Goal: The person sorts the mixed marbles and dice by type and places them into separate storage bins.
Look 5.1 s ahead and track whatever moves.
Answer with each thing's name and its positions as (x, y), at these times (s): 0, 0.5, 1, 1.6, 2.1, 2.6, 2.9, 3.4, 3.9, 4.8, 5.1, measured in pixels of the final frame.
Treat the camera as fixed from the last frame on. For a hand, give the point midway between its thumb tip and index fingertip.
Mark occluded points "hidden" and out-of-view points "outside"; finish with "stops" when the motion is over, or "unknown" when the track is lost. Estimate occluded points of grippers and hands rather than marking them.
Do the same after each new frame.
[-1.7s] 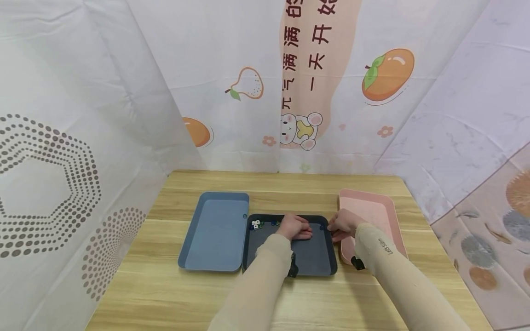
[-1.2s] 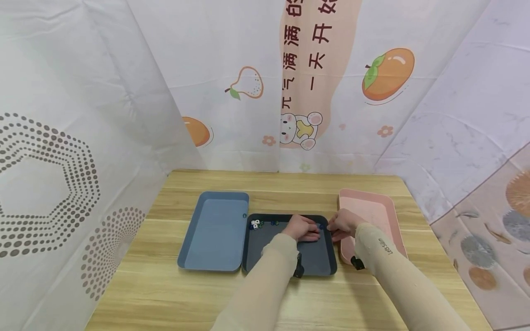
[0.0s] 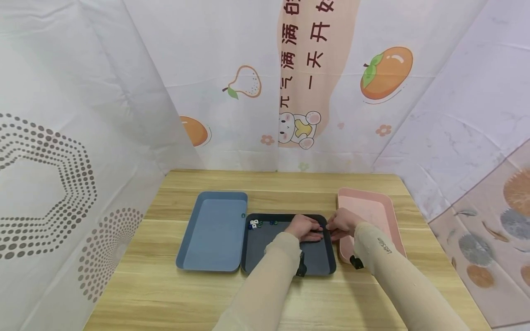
left hand: (319, 226) (319, 226) (320, 228) (323, 236) (325, 237) (317, 231) (301, 223) (271, 209) (239, 206) (232, 213) (234, 215)

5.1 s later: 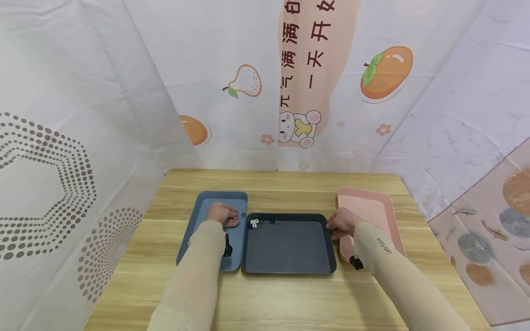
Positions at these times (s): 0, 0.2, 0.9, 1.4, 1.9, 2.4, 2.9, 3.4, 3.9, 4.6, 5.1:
green marble: (276, 222) (276, 222) (276, 222) (276, 222) (276, 222) (276, 223) (275, 224) (276, 224) (276, 224) (265, 206) (243, 199)
left hand: (234, 214) (234, 213) (232, 200) (250, 207) (271, 217) (276, 222) (278, 225) (279, 227) (279, 227) (265, 205) (243, 199)

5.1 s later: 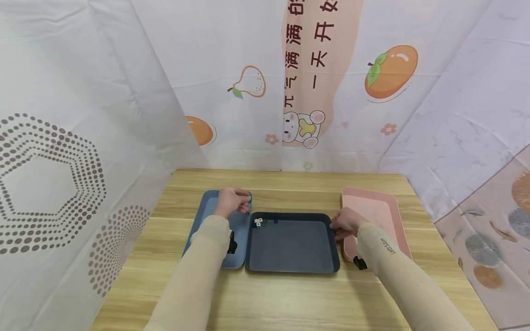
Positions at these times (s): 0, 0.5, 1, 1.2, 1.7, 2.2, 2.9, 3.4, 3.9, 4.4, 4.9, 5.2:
green marble: (248, 198) (235, 203) (234, 208) (234, 209) (234, 214) (235, 216) (235, 215) (237, 214) (248, 208) (248, 208) hidden hidden
left hand: (247, 198) (233, 204) (232, 210) (232, 211) (232, 216) (233, 218) (234, 217) (235, 216) (234, 216) (234, 211) (247, 201) (257, 201)

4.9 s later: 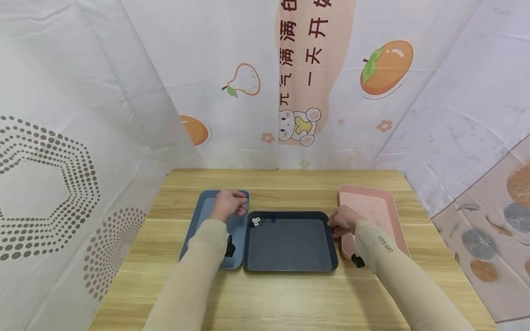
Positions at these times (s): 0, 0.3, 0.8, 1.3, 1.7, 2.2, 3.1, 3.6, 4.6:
blue marble: (273, 220) (273, 220) (273, 220) (273, 220) (273, 220) (272, 220) (271, 221) (271, 221) (263, 206)
left hand: (244, 200) (254, 200) (265, 205) (269, 211) (271, 217) (272, 220) (273, 224) (271, 225) (263, 207)

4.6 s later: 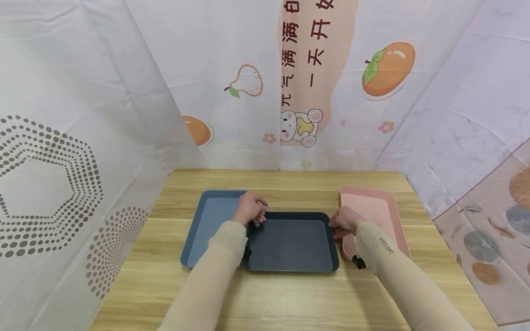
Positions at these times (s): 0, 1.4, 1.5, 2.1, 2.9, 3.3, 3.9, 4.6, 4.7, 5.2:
blue marble: (264, 206) (237, 199) (236, 200) (234, 204) (236, 210) (236, 211) (238, 211) (244, 211) stops
left hand: (265, 207) (236, 201) (234, 202) (231, 207) (233, 211) (234, 212) (235, 213) (235, 210) (234, 210) (238, 206)

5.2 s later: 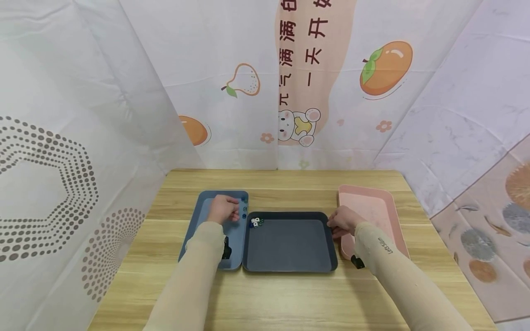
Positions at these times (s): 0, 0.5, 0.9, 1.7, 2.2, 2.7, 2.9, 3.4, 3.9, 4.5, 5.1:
green marble: (262, 221) (262, 221) (262, 221) (261, 221) (263, 222) (263, 223) (274, 221) stops
left hand: (236, 207) (250, 209) (258, 217) (259, 223) (259, 225) (259, 226) (261, 224) (256, 207) (242, 205) (237, 210) (237, 212)

